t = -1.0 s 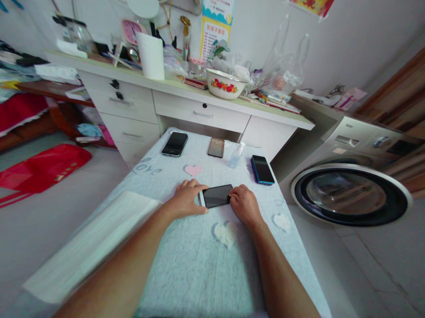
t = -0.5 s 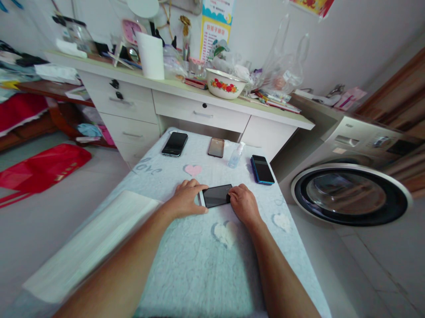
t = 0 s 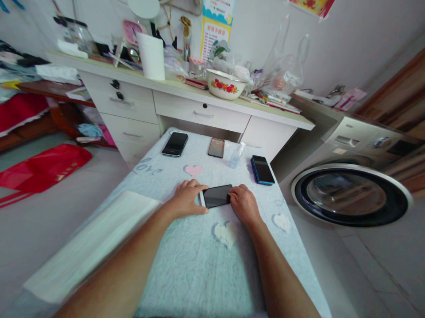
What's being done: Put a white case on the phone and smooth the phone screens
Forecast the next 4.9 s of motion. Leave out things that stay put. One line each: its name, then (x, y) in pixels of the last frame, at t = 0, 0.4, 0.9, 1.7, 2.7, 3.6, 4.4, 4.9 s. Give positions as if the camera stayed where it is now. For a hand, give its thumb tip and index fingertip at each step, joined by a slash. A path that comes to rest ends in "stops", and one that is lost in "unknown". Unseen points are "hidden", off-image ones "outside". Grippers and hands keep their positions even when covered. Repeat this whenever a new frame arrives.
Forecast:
right hand: (233, 194)/(228, 195) (233, 194)/(228, 195) (232, 194)/(228, 194) (237, 198)/(233, 199) (238, 197)/(233, 196) (236, 189)/(232, 190) (240, 191)/(235, 191) (245, 200)/(238, 200)

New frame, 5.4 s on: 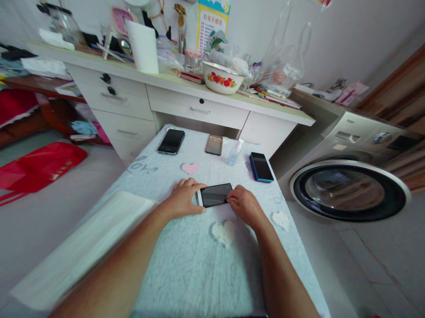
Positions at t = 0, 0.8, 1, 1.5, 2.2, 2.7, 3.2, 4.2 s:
white smartphone: (216, 195) (216, 195) (216, 195) (216, 195) (216, 195) (216, 194) (218, 190) (216, 184)
left hand: (204, 211)/(207, 187) (203, 211)/(206, 187) (202, 210)/(205, 185) (202, 210)/(203, 189) (201, 213)/(203, 189) (205, 210)/(204, 191) (207, 201)/(203, 190) (206, 188)/(203, 189)
right hand: (232, 199)/(228, 202) (238, 194)/(233, 195) (237, 192)/(232, 193) (233, 184)/(229, 186) (233, 187)/(229, 188) (231, 190)/(227, 192) (245, 185)/(239, 185) (235, 180)/(230, 178)

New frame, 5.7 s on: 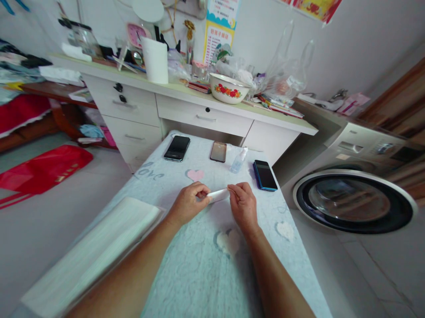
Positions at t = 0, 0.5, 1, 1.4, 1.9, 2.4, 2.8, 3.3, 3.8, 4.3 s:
right hand: (233, 191)/(227, 187) (218, 197)/(210, 193) (217, 199)/(208, 192) (226, 195)/(219, 189) (217, 198)/(210, 192) (223, 195)/(216, 190) (216, 199)/(207, 193) (223, 196)/(216, 190) (216, 200)/(206, 195) (233, 193)/(226, 187)

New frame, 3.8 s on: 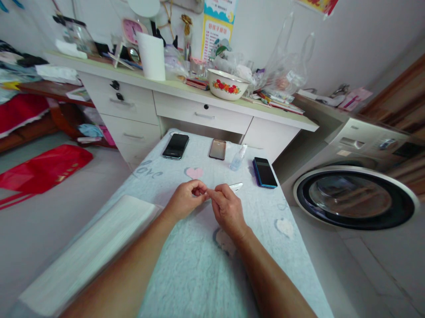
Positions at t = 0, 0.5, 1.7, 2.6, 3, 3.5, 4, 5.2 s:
right hand: (214, 197)/(205, 193) (232, 190)/(225, 185) (216, 196)/(207, 191) (218, 195)/(209, 190) (213, 197)/(202, 192) (232, 190)/(224, 185) (242, 186)/(235, 182) (219, 194)/(210, 189)

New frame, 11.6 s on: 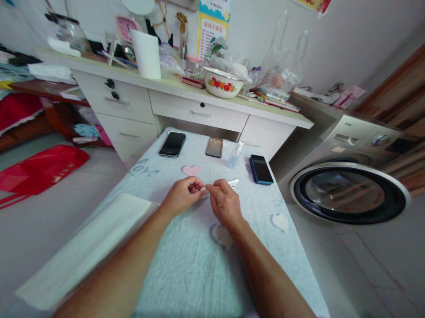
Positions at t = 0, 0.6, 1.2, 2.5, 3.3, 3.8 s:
right hand: (212, 192)/(204, 187) (206, 195)/(198, 191) (227, 188)/(219, 182) (240, 182)/(237, 180) (239, 184)/(235, 182) (237, 185)/(234, 183)

